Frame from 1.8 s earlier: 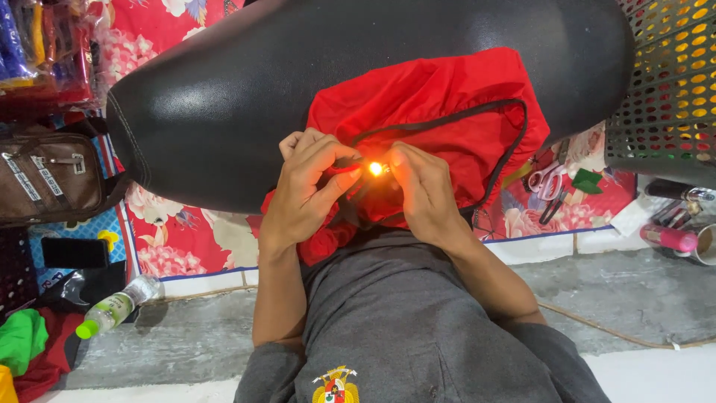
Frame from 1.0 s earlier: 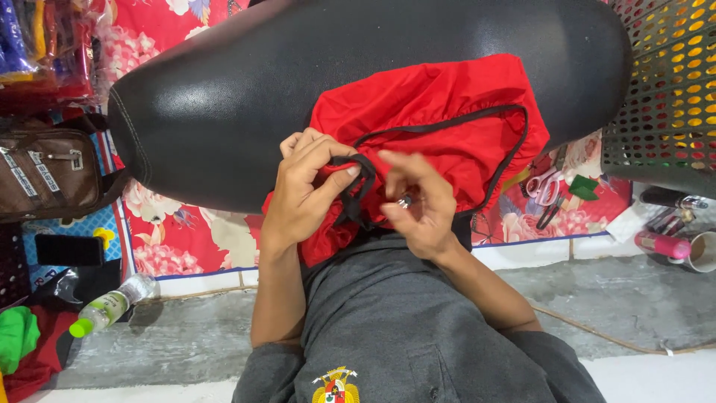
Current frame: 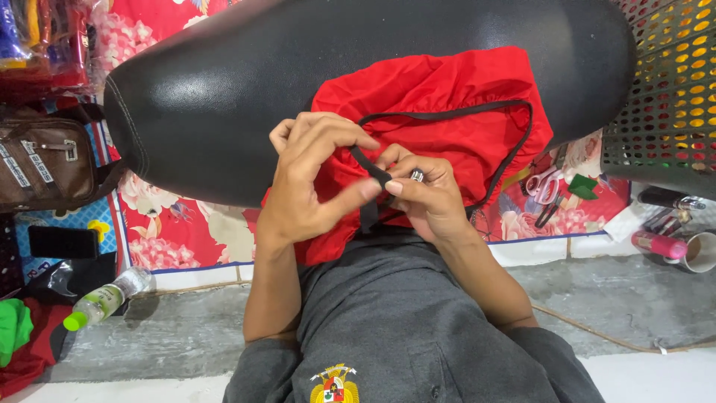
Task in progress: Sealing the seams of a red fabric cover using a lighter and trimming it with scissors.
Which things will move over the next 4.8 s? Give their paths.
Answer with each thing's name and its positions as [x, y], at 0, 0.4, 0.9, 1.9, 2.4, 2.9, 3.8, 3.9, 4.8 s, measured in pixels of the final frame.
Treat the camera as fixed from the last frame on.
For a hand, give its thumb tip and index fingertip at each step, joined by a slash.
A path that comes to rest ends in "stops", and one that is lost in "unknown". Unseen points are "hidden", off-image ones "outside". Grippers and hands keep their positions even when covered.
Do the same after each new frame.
red lighter with metal top: [416, 176] [420, 174] [409, 171] [397, 172] [397, 173] [411, 192] [424, 196] [429, 197] [435, 172]
left hand: [382, 184]/[376, 148] [377, 176]/[369, 167] [370, 168]/[358, 172] [366, 169]/[358, 173] [369, 168]/[360, 172] [369, 168]/[361, 168] [364, 165]/[358, 167] [365, 167]/[358, 167] [354, 165]/[360, 150]
right hand: [387, 184]/[388, 185] [392, 179]/[396, 185] [415, 153]/[392, 174] [414, 153]/[407, 192] [412, 152]/[406, 191] [422, 187]/[395, 155] [409, 213]/[407, 153] [390, 202]/[404, 153] [387, 177]/[387, 167]

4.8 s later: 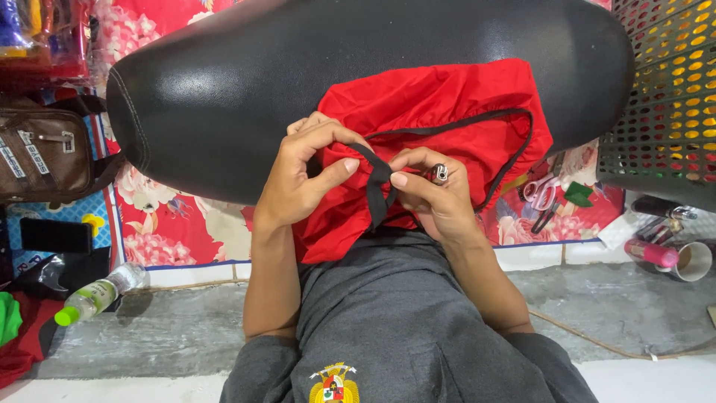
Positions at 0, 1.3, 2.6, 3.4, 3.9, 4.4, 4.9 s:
red fabric cover with black trim: [423, 148] [420, 146] [368, 140] [379, 125] [392, 126] [406, 122] [404, 120]
red lighter with metal top: [440, 174] [408, 206] [385, 208] [432, 176] [463, 164] [470, 177] [464, 182]
left hand: [362, 163]/[367, 150] [355, 179]/[350, 175] [267, 143]/[254, 100] [377, 202]/[348, 189] [380, 174]/[374, 146] [420, 182]/[405, 154] [411, 167]/[395, 163]
right hand: [392, 178]/[392, 167] [368, 184]/[375, 173] [352, 196]/[353, 177] [384, 166]/[400, 163] [405, 161]/[428, 160] [422, 162]/[430, 159] [419, 163]/[408, 171]

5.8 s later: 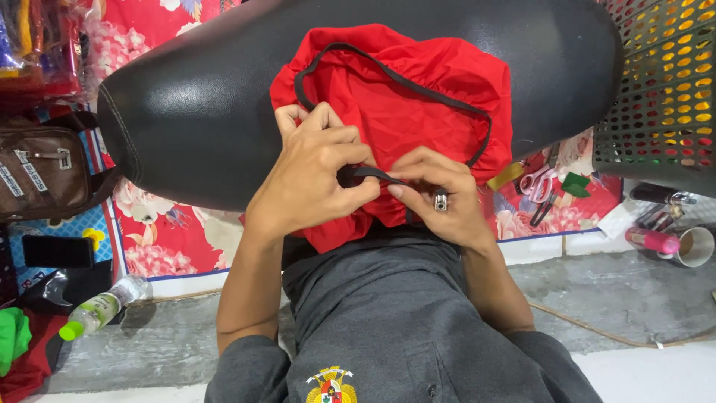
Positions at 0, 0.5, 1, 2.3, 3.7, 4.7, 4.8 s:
red lighter with metal top: [441, 201] [441, 174] [428, 184] [503, 206] stops
pink-handled scissors: [541, 179] [541, 179] [541, 179] [544, 179] [461, 169] [439, 171] [439, 170]
left hand: [376, 176]/[366, 172] [380, 179]/[379, 167] [380, 163]/[370, 164] [387, 141]/[380, 142] [374, 138]/[366, 140] [370, 141]/[363, 146] [370, 141]/[362, 146]
right hand: [389, 188]/[388, 178] [400, 182]/[392, 185] [389, 180]/[387, 174] [537, 191]/[539, 194] [458, 207]/[475, 177] [449, 206]/[455, 184] [449, 206]/[457, 184]

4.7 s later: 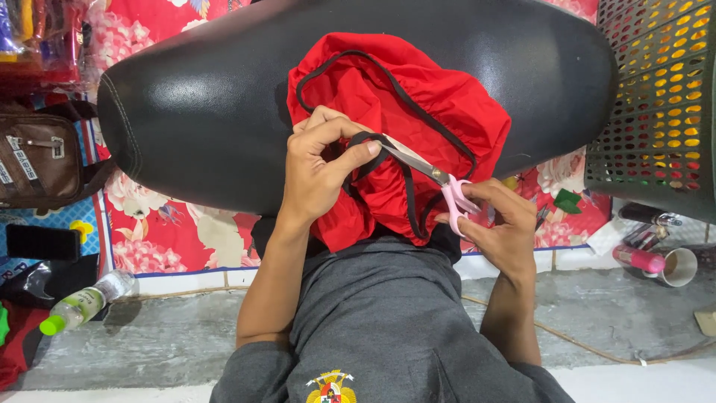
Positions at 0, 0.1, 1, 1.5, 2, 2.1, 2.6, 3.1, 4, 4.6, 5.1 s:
pink-handled scissors: [441, 178] [440, 177] [438, 176] [441, 175] [443, 176] [450, 176] [585, 176] [445, 200] [601, 230] [544, 204] [537, 193]
left hand: [378, 144]/[369, 149] [377, 144]/[369, 149] [377, 145]/[369, 148] [376, 144]/[369, 147] [377, 146]/[370, 147] [376, 146]/[371, 146] [380, 157]/[379, 138] [374, 184]/[369, 180] [109, 199]/[104, 209] [83, 209]/[143, 224] [382, 189]/[371, 132]
right hand: [449, 213]/[457, 192] [449, 213]/[458, 191] [447, 209]/[455, 189] [449, 207]/[459, 190] [451, 206]/[460, 191] [455, 206]/[466, 191] [564, 207]/[590, 200] [471, 215]/[487, 213] [588, 232]/[601, 232] [528, 205]/[551, 211] [509, 208]/[520, 222]

